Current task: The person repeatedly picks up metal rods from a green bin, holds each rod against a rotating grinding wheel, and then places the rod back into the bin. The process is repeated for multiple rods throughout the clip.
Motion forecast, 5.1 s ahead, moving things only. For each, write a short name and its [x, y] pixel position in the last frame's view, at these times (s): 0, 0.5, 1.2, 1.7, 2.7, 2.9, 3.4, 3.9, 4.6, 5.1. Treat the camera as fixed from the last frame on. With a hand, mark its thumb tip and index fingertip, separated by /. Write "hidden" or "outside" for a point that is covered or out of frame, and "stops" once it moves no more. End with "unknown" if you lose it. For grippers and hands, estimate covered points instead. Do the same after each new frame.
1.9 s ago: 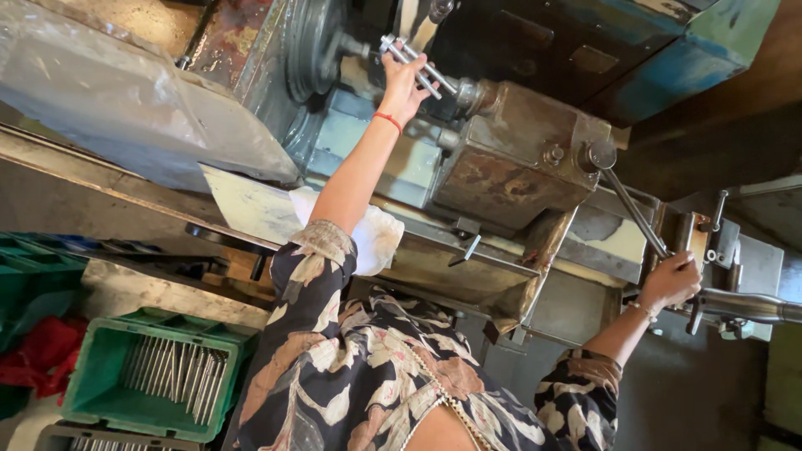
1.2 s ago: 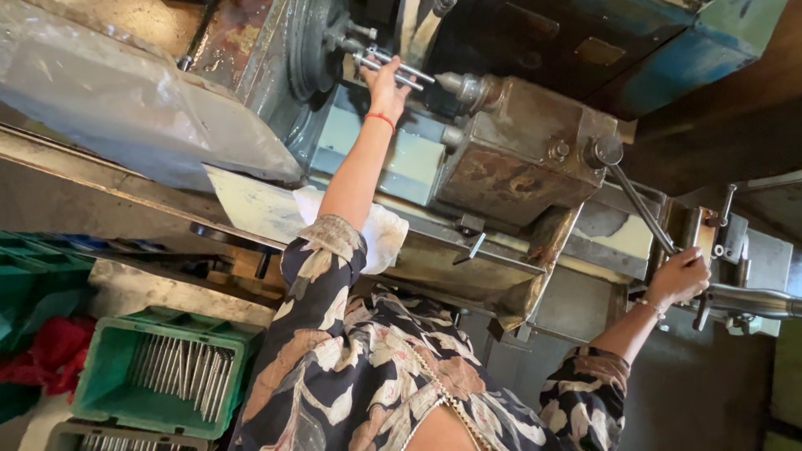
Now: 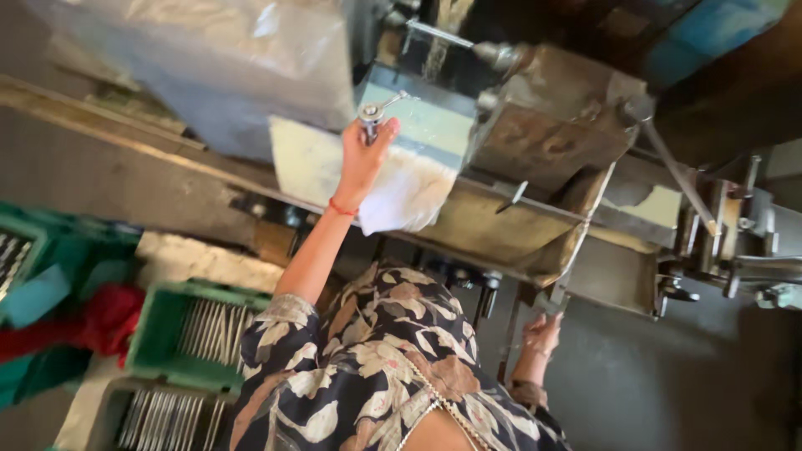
steel rod: [370, 125] [213, 268] [196, 349] [181, 382] [232, 373] hidden hidden hidden hidden hidden
steel rod: hidden hidden hidden hidden hidden hidden hidden hidden [200, 407] [252, 361]
ring-shaped metal clamp with screw: [375, 111] [215, 258] [200, 345] [185, 378] [208, 345] [273, 345] [330, 336] [333, 342] [307, 352] [262, 361]
left hand: [396, 125]/[387, 139] [230, 251]/[223, 259] [208, 322]/[215, 344] [195, 353]/[198, 377] [244, 363]/[242, 362] [238, 372]/[237, 362] [207, 428]/[198, 417] [212, 432]/[197, 443] [187, 441]/[185, 433] [254, 367]/[264, 358]
right hand: [561, 297]/[550, 306] [540, 300]/[530, 308] [232, 327]/[236, 338] [213, 354]/[215, 357] [232, 345]/[236, 336] [292, 348]/[296, 340] [345, 339]/[350, 332] [347, 345]/[350, 339] [323, 353]/[326, 346] [292, 365]/[287, 354]

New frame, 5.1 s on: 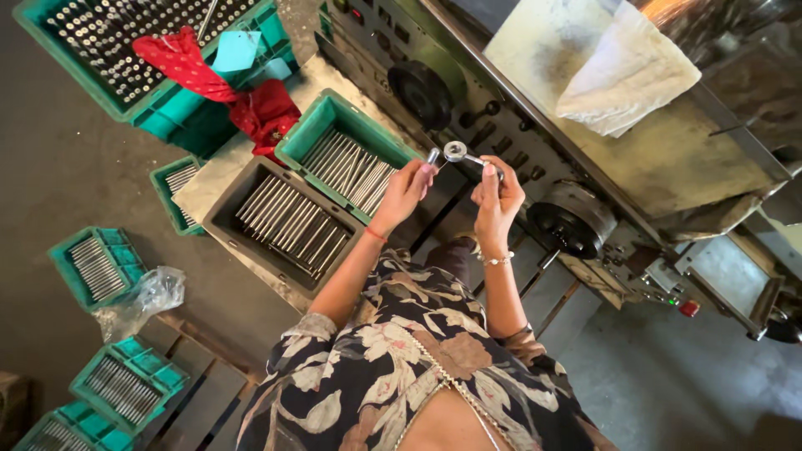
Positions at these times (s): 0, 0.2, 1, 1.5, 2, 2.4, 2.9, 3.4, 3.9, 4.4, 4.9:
steel rod: [429, 163] [433, 171] [411, 198] [432, 197] [446, 198] [439, 213] [469, 181] [628, 120] [738, 93] [672, 13] [679, 8]
ring-shaped metal clamp with screw: [460, 153] [448, 160] [430, 166] [448, 183] [466, 182] [474, 179] [515, 136] [725, 77] outside hidden hidden
left hand: [430, 168]/[437, 167] [440, 174]/[440, 145] [450, 166]/[439, 166] [472, 186]/[458, 184] [481, 189]/[473, 188] [494, 184]/[482, 185] [527, 140]/[518, 144] [735, 83]/[718, 92] outside outside outside
right hand: [489, 165]/[482, 158] [477, 171]/[471, 166] [461, 179]/[465, 180] [476, 200]/[480, 194] [472, 226]/[468, 237] [490, 215]/[484, 232] [525, 167]/[525, 183] [717, 115]/[702, 131] outside outside outside

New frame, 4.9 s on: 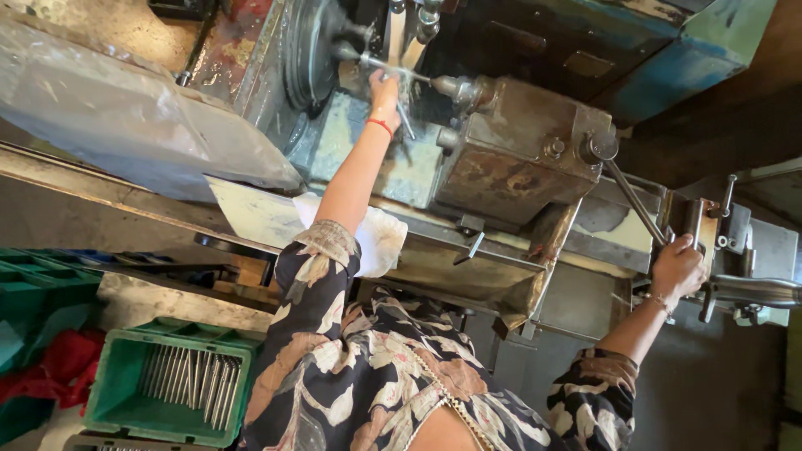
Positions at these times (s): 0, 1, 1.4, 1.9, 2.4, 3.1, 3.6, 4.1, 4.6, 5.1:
steel rod: [399, 69] [406, 81] [387, 78] [386, 77] [386, 79] [370, 99] [226, 276] [154, 388] outside outside
steel rod: [401, 115] [419, 77] [399, 71] [401, 66] [400, 69] [403, 72] [403, 72] hidden hidden hidden
ring-shaped metal clamp with screw: hidden [391, 55] [368, 58] [367, 57] [367, 59] [338, 69] hidden hidden hidden hidden
ring-shaped metal clamp with screw: [365, 58] [373, 60] [351, 68] [347, 68] [351, 69] [360, 73] [225, 269] [157, 387] [157, 438] outside
metal tailstock lever: [637, 205] [640, 199] [641, 199] [640, 199] [639, 211] [643, 221] [643, 221] hidden hidden hidden
left hand: [398, 57]/[384, 47] [413, 50]/[393, 44] [391, 47]/[369, 45] [384, 39]/[369, 39] [384, 39]/[367, 38] [390, 88]/[390, 98] [247, 270]/[232, 278] [166, 367]/[172, 386] [161, 430]/outside outside
right hand: [693, 226]/[682, 250] [700, 222]/[682, 243] [705, 219]/[682, 241] [688, 227]/[677, 242] [684, 251]/[668, 266] [522, 331]/[518, 338] [543, 326]/[536, 333] [182, 384]/[185, 392] [188, 405]/[193, 414] [168, 437]/[172, 445]

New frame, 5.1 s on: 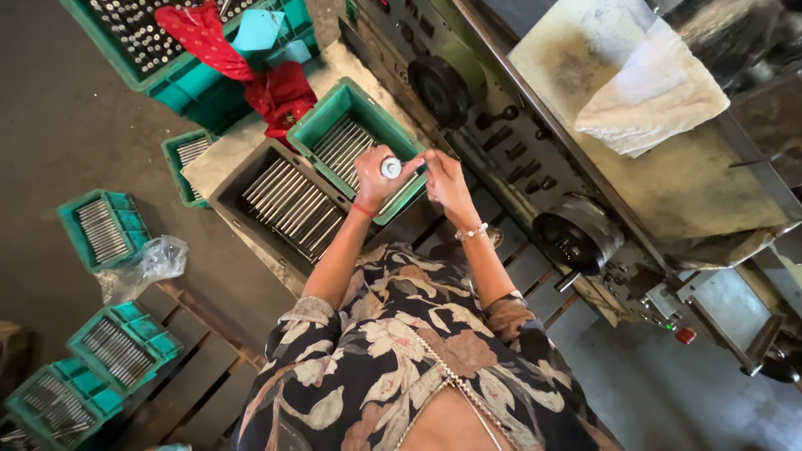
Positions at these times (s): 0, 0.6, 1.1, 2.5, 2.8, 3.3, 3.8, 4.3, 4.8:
steel rod: [391, 168] [377, 140] [382, 182] hidden hidden hidden hidden hidden hidden
steel rod: hidden hidden hidden [362, 179] [426, 175] [435, 180] [434, 172] [446, 190] [453, 192]
ring-shaped metal clamp with screw: [396, 167] [383, 138] [443, 155] [452, 186] [444, 165] [446, 175] [444, 168] [454, 189] [463, 188]
left hand: [417, 156]/[391, 166] [396, 122]/[397, 140] [383, 192]/[389, 185] [374, 196]/[370, 189] [428, 181]/[428, 157] [454, 187]/[448, 166] [464, 174]/[452, 167] [477, 197]/[467, 189] [482, 200]/[473, 194]
right hand: [428, 152]/[418, 163] [410, 136]/[410, 134] [472, 164]/[470, 160] [476, 194]/[473, 189] [474, 180]/[469, 172] [480, 194]/[472, 187] [488, 184]/[474, 190] [472, 215]/[488, 202] [476, 223]/[495, 220]

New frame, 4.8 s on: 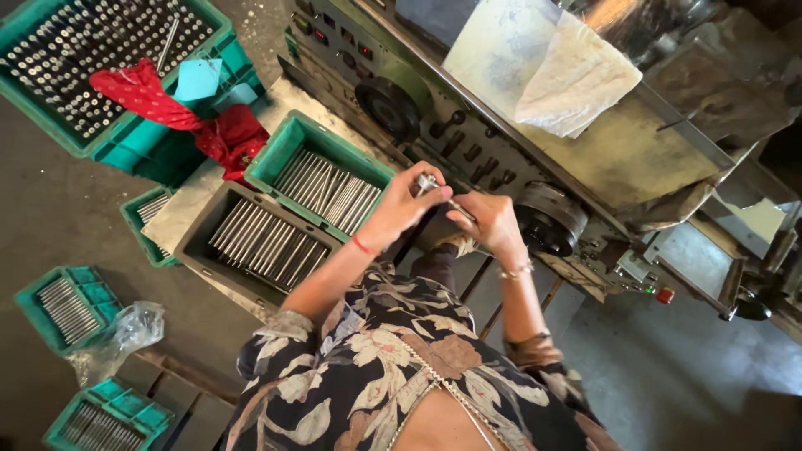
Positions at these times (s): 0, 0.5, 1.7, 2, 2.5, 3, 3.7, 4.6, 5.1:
steel rod: [420, 190] [423, 211] [594, 73] [644, 13] [636, 15] [634, 12] outside outside outside
ring-shaped metal clamp with screw: [429, 185] [440, 192] [636, 26] hidden hidden hidden outside outside outside
left hand: [448, 193]/[438, 190] [455, 197]/[447, 199] [665, 19]/[653, 23] outside outside outside outside outside outside
right hand: [447, 216]/[464, 211] [457, 232]/[458, 244] outside outside outside outside outside outside outside

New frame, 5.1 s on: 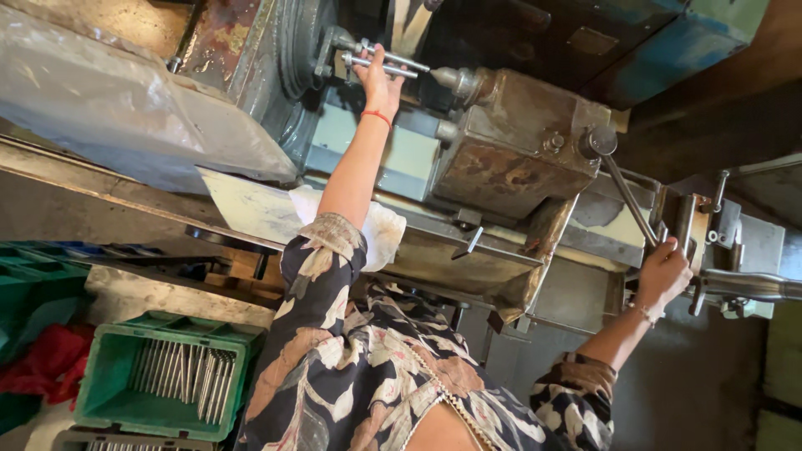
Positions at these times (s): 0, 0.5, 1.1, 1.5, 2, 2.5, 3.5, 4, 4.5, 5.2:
steel rod: [385, 68] [380, 77] [326, 180] [229, 293] [205, 366] [189, 405] [152, 423] [136, 411] [150, 416] outside
ring-shaped metal clamp with screw: [350, 60] [347, 63] [329, 166] [225, 287] [174, 379] [159, 420] [97, 431] [131, 407] [150, 415] outside
metal tailstock lever: [632, 203] [642, 215] [642, 215] [642, 215] hidden hidden hidden hidden hidden hidden
small metal gauge: [469, 218] [469, 218] [469, 218] [403, 246] [310, 285] [235, 356] [436, 231] [444, 211] hidden hidden
left hand: [379, 29]/[360, 29] [374, 28]/[366, 38] [353, 176]/[343, 189] [240, 280]/[242, 292] [142, 367]/[144, 352] [132, 410]/[130, 402] [117, 411]/[122, 417] [144, 405]/[154, 400] [160, 398]/[174, 412] [126, 444]/outside
right hand: [675, 235]/[664, 253] [678, 286]/[655, 290] [554, 328]/[537, 342] [473, 215]/[493, 229] [292, 324]/[287, 320] [200, 412]/[208, 405] [387, 264]/[405, 262] [406, 241]/[418, 244] [224, 394]/[222, 398] [145, 439]/[148, 443]

